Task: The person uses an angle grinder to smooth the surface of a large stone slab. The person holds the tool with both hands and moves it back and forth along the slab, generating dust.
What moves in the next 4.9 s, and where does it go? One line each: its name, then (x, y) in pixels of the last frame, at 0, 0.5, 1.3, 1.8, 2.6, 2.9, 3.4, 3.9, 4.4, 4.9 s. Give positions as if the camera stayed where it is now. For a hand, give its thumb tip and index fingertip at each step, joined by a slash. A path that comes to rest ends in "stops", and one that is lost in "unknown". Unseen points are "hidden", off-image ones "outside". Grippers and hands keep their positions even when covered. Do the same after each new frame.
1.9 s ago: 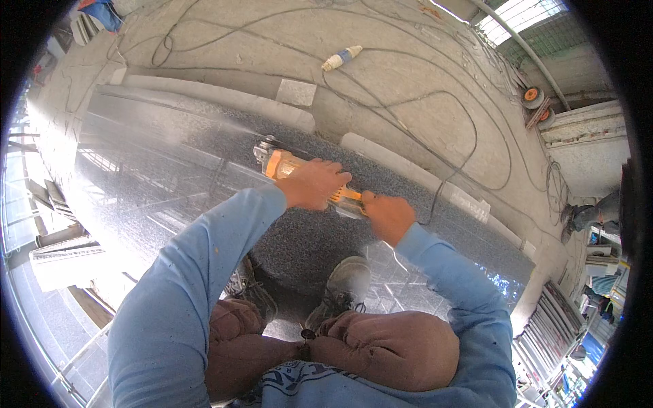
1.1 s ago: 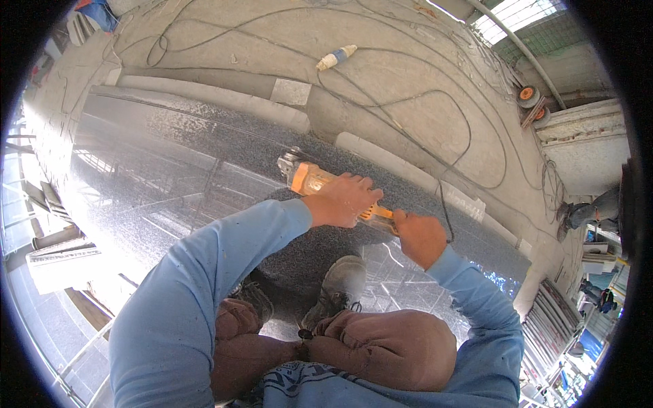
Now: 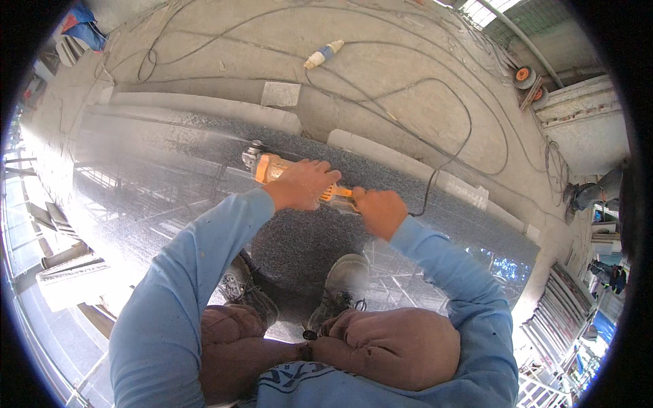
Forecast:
orange corded angle grinder: (294, 176) (324, 189) (309, 184) (301, 179) (326, 190) (319, 188) (304, 181) (318, 185) (336, 192) (316, 184)
left hand: (315, 203)/(335, 178) (352, 217)/(372, 194) (333, 211)/(353, 187) (323, 206)/(343, 180) (354, 218)/(374, 197) (346, 217)/(368, 193) (329, 209)/(349, 184) (344, 213)/(365, 188) (364, 222)/(385, 199) (343, 214)/(364, 190)
right hand: (363, 206)/(365, 200) (401, 225)/(402, 218) (382, 217)/(382, 210) (369, 209)/(371, 202) (403, 226)/(405, 220) (398, 224)/(397, 216) (376, 212)/(378, 206) (391, 219)/(393, 211) (416, 229)/(416, 222) (392, 219)/(393, 213)

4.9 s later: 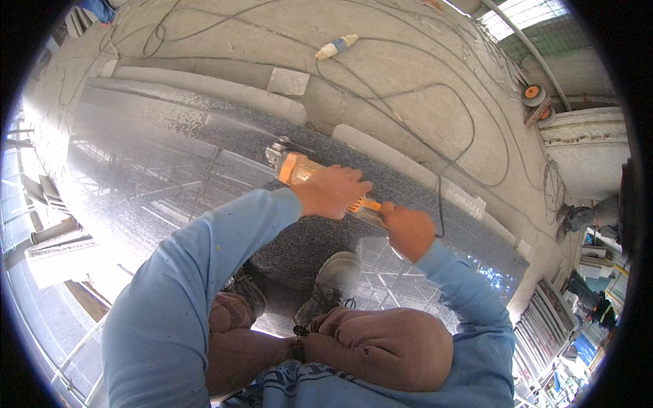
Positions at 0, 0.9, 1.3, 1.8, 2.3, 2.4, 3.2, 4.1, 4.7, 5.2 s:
orange corded angle grinder: (316, 178) (324, 184) (331, 188) (316, 180) (309, 174) (311, 175) (330, 186) (320, 181) (333, 188) (321, 181)
left hand: (340, 211)/(364, 189) (346, 215)/(370, 194) (357, 217)/(381, 197) (340, 210)/(363, 188) (330, 204)/(353, 181) (333, 206)/(356, 183) (354, 221)/(378, 198) (342, 211)/(363, 188) (358, 220)/(381, 197) (343, 211)/(365, 188)
right hand: (390, 221)/(391, 215) (394, 228)/(396, 219) (408, 232)/(408, 224) (391, 222)/(392, 214) (379, 213)/(380, 206) (382, 216)/(383, 209) (404, 232)/(406, 224) (390, 223)/(391, 213) (406, 232)/(408, 224) (389, 220)/(390, 213)

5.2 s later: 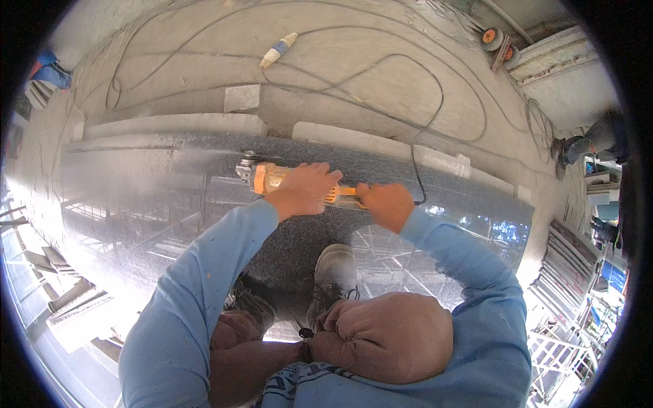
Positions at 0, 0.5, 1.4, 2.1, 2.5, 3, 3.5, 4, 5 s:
orange corded angle grinder: (292, 183) (296, 182) (301, 181) (316, 185) (300, 180) (312, 185) (194, 158) (174, 119) (223, 131)
left hand: (321, 206)/(337, 178) (327, 207)/(340, 179) (326, 204)/(341, 178) (344, 210)/(360, 182) (325, 203)/(340, 173) (342, 206)/(355, 179) (224, 173)/(236, 142) (204, 125)/(201, 92) (252, 146)/(260, 131)
right hand: (369, 202)/(368, 195) (371, 202)/(371, 195) (376, 199)/(375, 193) (394, 206)/(391, 199) (376, 197)/(373, 189) (388, 204)/(386, 196) (268, 165)/(272, 157) (236, 93)/(230, 87) (283, 192)/(298, 186)

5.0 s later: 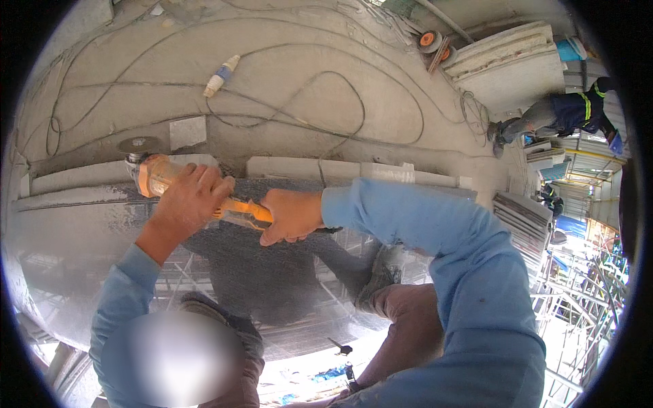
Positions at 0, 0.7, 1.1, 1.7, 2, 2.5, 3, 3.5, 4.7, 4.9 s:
orange corded angle grinder: (190, 190) (406, 253) (425, 262) (443, 261) (469, 269) (438, 294) (384, 317) (402, 318) (295, 228) (290, 231)
left hand: (220, 199)/(227, 184) (443, 265)/(452, 254) (456, 276)/(463, 264) (466, 275)/(473, 265) (489, 277)/(486, 271) (439, 287)/(429, 284) (387, 311)/(384, 297) (396, 310)/(399, 308) (302, 211)/(291, 214) (296, 215)/(285, 218)
right hand: (263, 243)/(273, 233) (473, 299)/(467, 285) (481, 309)/(477, 298) (498, 300)/(484, 286) (497, 300)/(491, 291) (470, 339)/(452, 326) (509, 311)/(500, 314) (499, 334)/(495, 341) (357, 239)/(346, 215) (353, 242)/(344, 225)

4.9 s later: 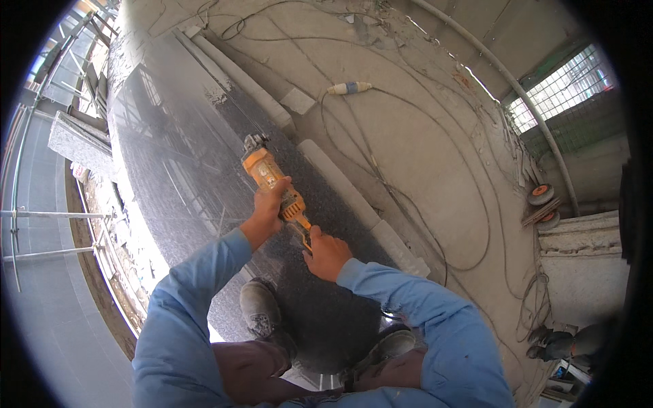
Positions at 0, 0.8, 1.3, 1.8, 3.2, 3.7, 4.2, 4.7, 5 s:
orange corded angle grinder: (276, 187) (278, 182) (279, 183) (273, 174) (276, 180) (272, 176) (276, 181) (274, 178) (271, 174)
left hand: (289, 180)/(285, 181) (286, 169)/(287, 175) (286, 170)/(287, 176) (272, 162)/(279, 169) (298, 215)/(310, 198) (293, 202)/(302, 180) (293, 214)/(304, 188) (289, 213)/(302, 187) (284, 209)/(297, 183)
right hand: (308, 253)/(316, 235) (312, 238)/(318, 223) (312, 239)/(317, 223) (304, 224)/(307, 211) (308, 236)/(309, 220) (301, 223)/(303, 211) (309, 238)/(312, 222) (306, 232)/(309, 219) (301, 225)/(304, 213)

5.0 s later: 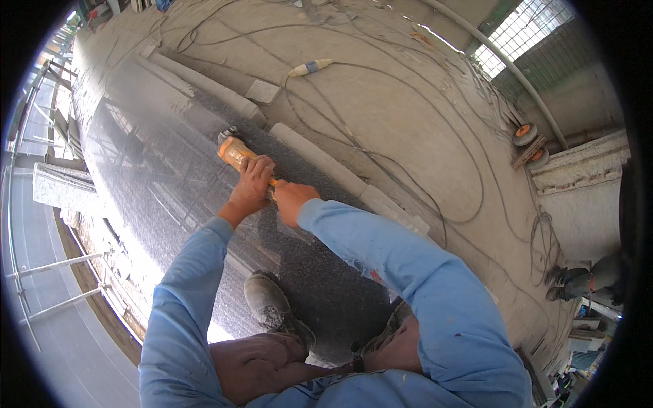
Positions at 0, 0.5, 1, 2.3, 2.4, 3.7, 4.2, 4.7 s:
orange corded angle grinder: (247, 163) (254, 169) (258, 175) (264, 183) (264, 183) (263, 178) (256, 169) (255, 170)
left hand: (267, 196)/(274, 167) (275, 202)/(283, 173) (280, 204)/(289, 178) (287, 214)/(295, 186) (288, 213)/(295, 186) (290, 210)/(296, 182) (278, 198)/(284, 174) (279, 202)/(285, 176)
right hand: (286, 206)/(286, 194) (296, 216)/(296, 201) (304, 225)/(303, 207) (310, 233)/(309, 217) (310, 233)/(309, 216) (312, 230)/(312, 213) (300, 214)/(298, 202) (300, 217)/(300, 204)

